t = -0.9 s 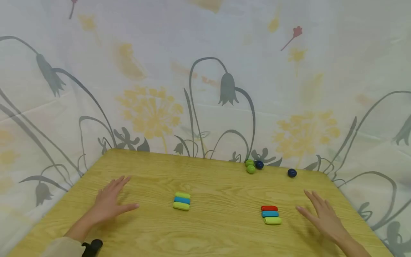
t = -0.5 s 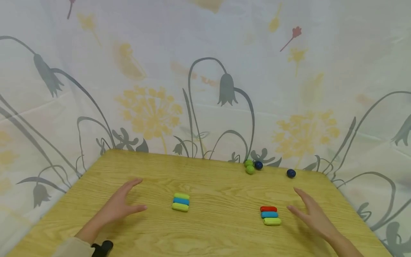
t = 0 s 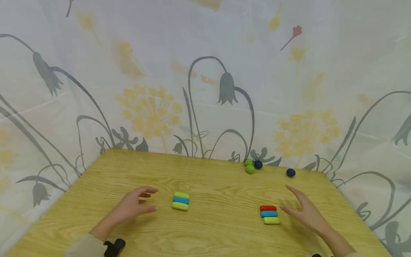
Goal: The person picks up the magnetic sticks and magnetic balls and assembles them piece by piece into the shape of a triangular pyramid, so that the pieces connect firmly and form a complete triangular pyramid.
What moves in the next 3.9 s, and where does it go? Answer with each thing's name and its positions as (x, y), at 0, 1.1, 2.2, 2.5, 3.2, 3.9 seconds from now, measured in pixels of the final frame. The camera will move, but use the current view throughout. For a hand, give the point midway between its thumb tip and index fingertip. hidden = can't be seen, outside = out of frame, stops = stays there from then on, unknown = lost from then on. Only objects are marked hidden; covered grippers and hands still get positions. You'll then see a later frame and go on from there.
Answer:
yellow-green magnetic stick: (180, 206) (180, 207) (189, 216) (196, 221) (203, 225) (204, 225)
green magnetic ball: (250, 169) (250, 169) (250, 169) (250, 169) (249, 168) (249, 178)
left hand: (161, 197) (182, 207) (191, 216) (197, 221) (205, 224) (205, 224)
right hand: (284, 194) (267, 188) (257, 176) (255, 174) (251, 167) (247, 176)

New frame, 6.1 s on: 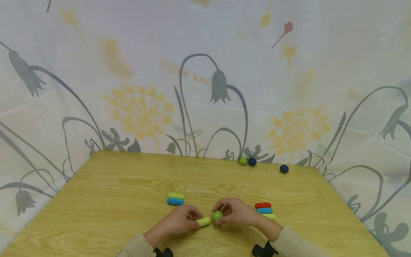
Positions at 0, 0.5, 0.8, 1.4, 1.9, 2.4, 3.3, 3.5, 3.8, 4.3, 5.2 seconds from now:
yellow-green magnetic stick: (269, 216) (269, 216) (269, 216) (269, 216) (269, 216) (269, 216) (267, 219) (265, 221) (262, 221) (253, 220) (225, 221)
right hand: (216, 216) (214, 217) (221, 213) (240, 212) (251, 212) (259, 214) (267, 218) (265, 220) (261, 221) (251, 219) (226, 220)

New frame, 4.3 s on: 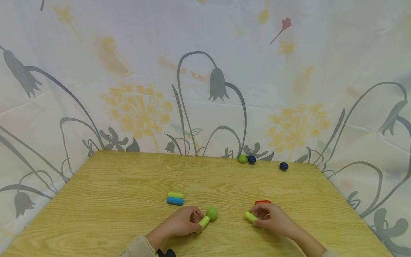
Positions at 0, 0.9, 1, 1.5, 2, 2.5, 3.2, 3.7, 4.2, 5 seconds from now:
yellow-green magnetic stick: (203, 223) (203, 224) (204, 222) (206, 232) (208, 236) (211, 238) stops
green magnetic ball: (212, 213) (212, 213) (211, 212) (208, 215) (203, 221) stops
yellow-green magnetic stick: (252, 218) (225, 219) (222, 220) (221, 219) (217, 218) stops
green magnetic ball: (242, 158) (242, 158) (242, 158) (242, 158) (242, 158) (242, 158) (242, 158) (241, 159) (241, 162) (235, 180)
right hand: (251, 216) (226, 218) (224, 218) (222, 217) (221, 214) (227, 195) (234, 174) (242, 162) (241, 160) (235, 179)

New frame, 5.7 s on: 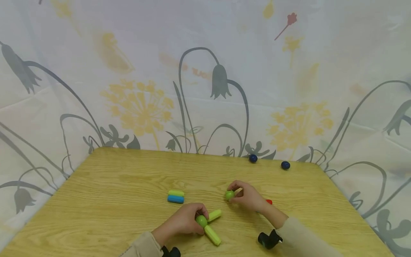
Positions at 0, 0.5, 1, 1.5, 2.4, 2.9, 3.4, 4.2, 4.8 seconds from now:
green magnetic ball: (230, 196) (226, 209) stops
light blue magnetic stick: (263, 208) (263, 208) (263, 208) (264, 208) (266, 209) (265, 215) (251, 224) (233, 222) (231, 223)
right hand: (230, 194) (226, 208) (229, 208) (249, 205) (266, 208) (265, 214) (248, 217) (232, 213) (238, 190)

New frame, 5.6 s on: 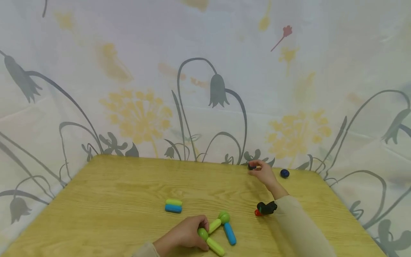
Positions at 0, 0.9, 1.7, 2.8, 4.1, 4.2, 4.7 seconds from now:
yellow-green magnetic stick: (216, 246) (215, 246) (215, 246) (215, 241) (211, 237) (212, 239) (211, 242)
light blue magnetic stick: (230, 233) (230, 233) (230, 234) (230, 234) (224, 226) (225, 229) (225, 235)
dark blue magnetic ball: (252, 166) (249, 179) (238, 203) (231, 249) hidden hidden (234, 256)
right hand: (250, 167) (246, 178) (237, 203) (231, 248) unknown

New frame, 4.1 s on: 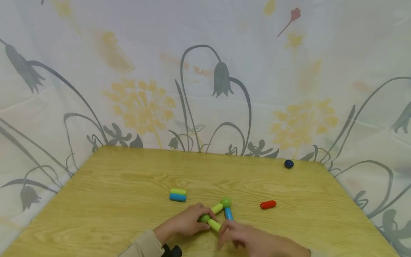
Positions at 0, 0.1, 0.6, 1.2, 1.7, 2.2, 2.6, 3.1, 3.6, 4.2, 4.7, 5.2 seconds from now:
green magnetic ball: (226, 203) (226, 203) (228, 207) (227, 204) (217, 200) stops
light blue magnetic stick: (229, 214) (229, 218) (230, 223) (231, 216) (223, 212) stops
dark blue magnetic ball: hidden hidden (238, 242) (235, 232) (232, 227) stops
red magnetic stick: (268, 205) (268, 205) (268, 205) (268, 205) (268, 205) (268, 205) (269, 205) (269, 209) (251, 211) (228, 196) (220, 187) (218, 191)
left hand: (215, 224) (215, 224) (214, 226) (214, 224) (212, 225) (212, 228) (212, 227) (212, 227) (208, 223) (206, 222) (207, 222) (204, 214)

